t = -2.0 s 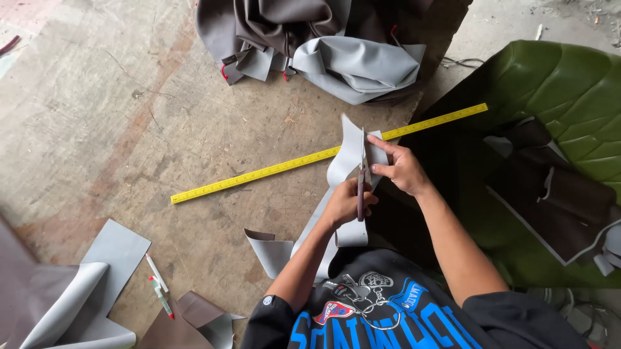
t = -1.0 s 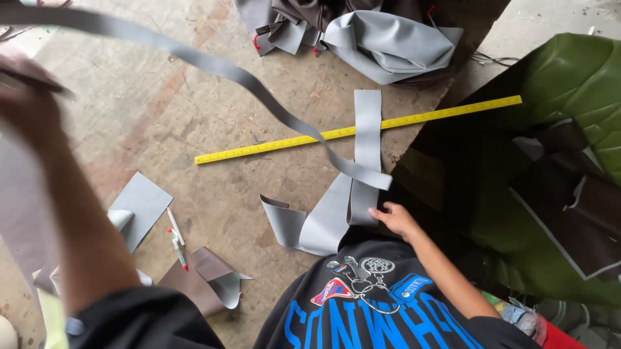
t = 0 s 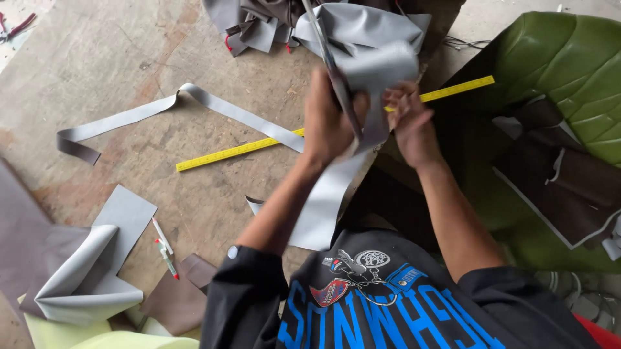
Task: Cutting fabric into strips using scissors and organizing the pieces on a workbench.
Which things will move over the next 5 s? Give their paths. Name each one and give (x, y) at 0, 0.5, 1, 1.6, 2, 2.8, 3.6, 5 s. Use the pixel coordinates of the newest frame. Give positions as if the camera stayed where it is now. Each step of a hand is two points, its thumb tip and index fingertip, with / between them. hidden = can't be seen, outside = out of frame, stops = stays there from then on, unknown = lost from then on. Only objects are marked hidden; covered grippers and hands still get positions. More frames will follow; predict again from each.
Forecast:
scissors: (335, 78) (343, 159) (348, 206) (351, 212) (350, 215) (346, 206) (348, 198) (352, 199)
wide L-shaped gray and brown fabric piece: (349, 160) (329, 74) (352, 123) (357, 132) (356, 132) (345, 131) (350, 122) (360, 121)
left hand: (360, 95)/(341, 81) (338, 31)/(322, 32) (359, 235)/(357, 226) (362, 235)/(360, 227) (359, 237)/(357, 231) (355, 227)/(353, 221) (356, 220)/(355, 216) (363, 221)/(361, 216)
right hand: (433, 110)/(394, 89) (341, 138)/(338, 137) (366, 149)/(361, 133) (362, 181)/(364, 153) (360, 182)/(363, 151) (354, 181)/(356, 152) (357, 174)/(359, 146) (359, 166)/(364, 140)

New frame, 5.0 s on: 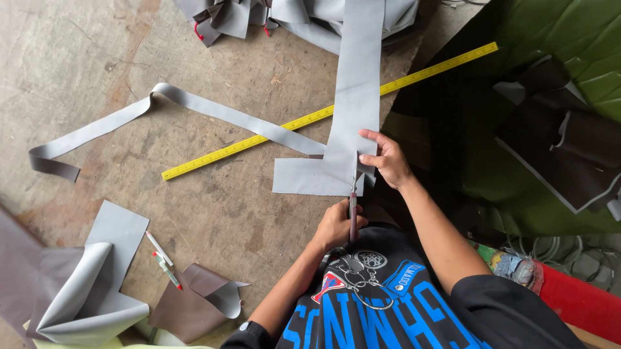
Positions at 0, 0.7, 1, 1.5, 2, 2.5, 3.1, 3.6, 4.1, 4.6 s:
wide L-shaped gray and brown fabric piece: (355, 114) (351, 115) (352, 116) (350, 116) (355, 117) (355, 117) (343, 120) (341, 123) (345, 123) (324, 128)
right hand: (357, 161)/(360, 132) (360, 165)/(360, 135) (359, 170)/(359, 139) (357, 168)/(359, 136) (361, 157)/(363, 130) (359, 160)/(360, 129) (351, 169)/(350, 138) (350, 162)/(349, 137) (352, 161)/(350, 132) (342, 173)/(338, 146)

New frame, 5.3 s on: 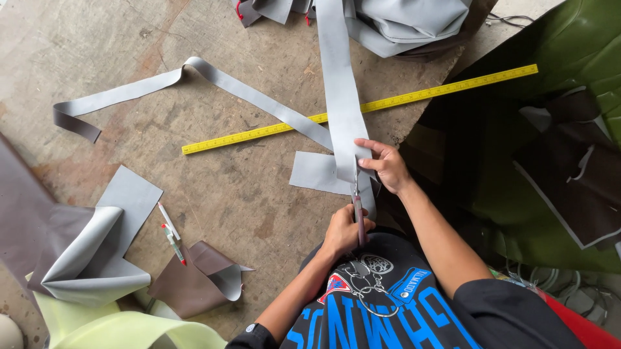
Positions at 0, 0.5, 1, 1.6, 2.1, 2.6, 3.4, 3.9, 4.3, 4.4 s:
wide L-shaped gray and brown fabric piece: (346, 126) (341, 128) (342, 132) (343, 135) (343, 135) (342, 142) (344, 153) (340, 156) (339, 162) (335, 164)
left hand: (373, 226)/(368, 219) (371, 226)/(365, 220) (370, 225)/(365, 218) (368, 226)/(364, 219) (370, 229)/(365, 223) (368, 226)/(364, 219) (369, 229)/(365, 221) (365, 225)/(362, 219) (364, 228)/(363, 221) (362, 220)/(360, 216)
right hand: (357, 163)/(356, 139) (351, 165)/(349, 139) (350, 170)/(348, 143) (351, 172)/(349, 141) (353, 166)/(351, 143) (353, 172)/(351, 141) (352, 167)/(351, 140) (351, 173)/(348, 144) (350, 170)/(348, 142) (348, 176)/(345, 147)

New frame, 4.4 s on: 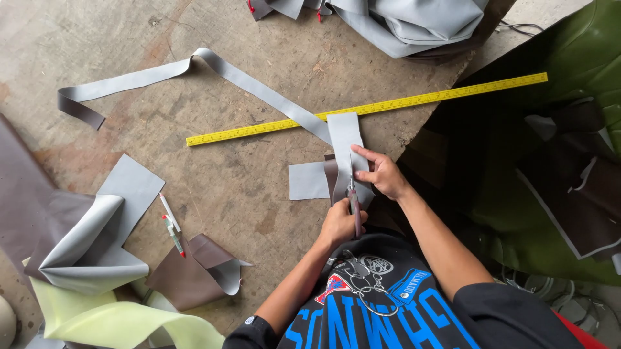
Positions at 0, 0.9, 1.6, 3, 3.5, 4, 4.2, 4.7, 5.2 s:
scissors: (353, 198) (355, 198) (358, 198) (280, 203) (227, 232) (255, 223) stops
wide L-shaped gray and brown fabric piece: (342, 163) (333, 176) (333, 177) (325, 188) (223, 202) (260, 200) stops
long gray and brown fabric strip: hidden hidden hidden hidden hidden outside outside outside (619, 27)
left hand: (366, 220)/(364, 216) (368, 218)/(366, 212) (373, 217)/(370, 211) (271, 218)/(269, 207) (239, 249)/(216, 248) (327, 174)/(321, 168) (577, 145)/(560, 109) outside (577, 81)/(560, 68)

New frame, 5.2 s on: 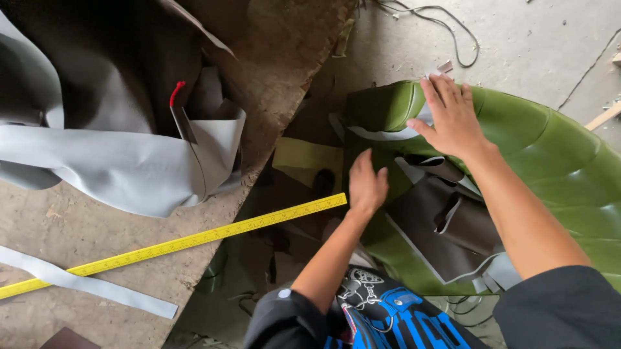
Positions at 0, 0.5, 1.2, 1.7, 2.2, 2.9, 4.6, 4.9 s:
long gray and brown fabric strip: (63, 277) (63, 277) (63, 277) outside outside outside outside outside
long gray and brown fabric strip: (408, 131) (403, 134) (405, 128) (409, 142) (395, 137) (409, 223) (13, 314) (203, 339)
left hand: (383, 172)/(369, 153) (315, 246)/(310, 243) (258, 275)/(257, 268) (176, 311)/(145, 301) (171, 320)/(167, 316) outside outside outside
right hand: (411, 122)/(422, 80) (418, 123)/(419, 77) (429, 83)/(437, 82) (456, 116)/(465, 104) (428, 103)/(437, 83) (421, 205)/(417, 202) outside outside

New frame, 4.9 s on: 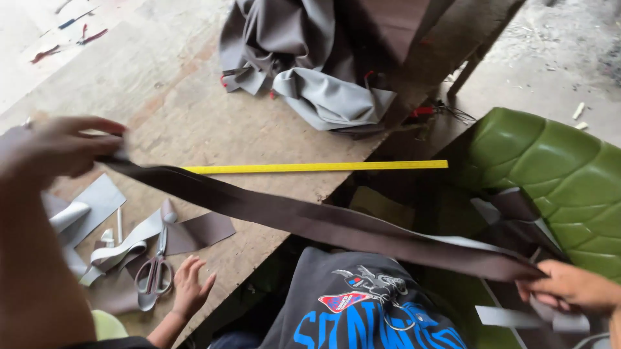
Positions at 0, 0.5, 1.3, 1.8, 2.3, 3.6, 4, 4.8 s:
long gray and brown fabric strip: (320, 223) (257, 127) (303, 113) (325, 113) (327, 109) (289, 93) (268, 86) (179, 116)
long gray and brown fabric strip: (335, 221) (288, 142) (317, 123) (339, 121) (335, 117) (298, 90) (271, 80) (185, 115)
left hand: (214, 276)/(204, 261) (267, 150)/(266, 148) (359, 185)/(357, 175) (351, 173)/(347, 166) (364, 147)/(365, 149) (298, 108)/(300, 109) (260, 98)/(260, 96) (160, 123)/(161, 122)
right hand: (518, 285)/(523, 299) (354, 182)/(351, 195) (388, 125)/(375, 131) (428, 105)/(415, 108) (414, 79)/(398, 84) (341, 13)/(318, 17) (308, 15)/(288, 24) (203, 122)/(202, 118)

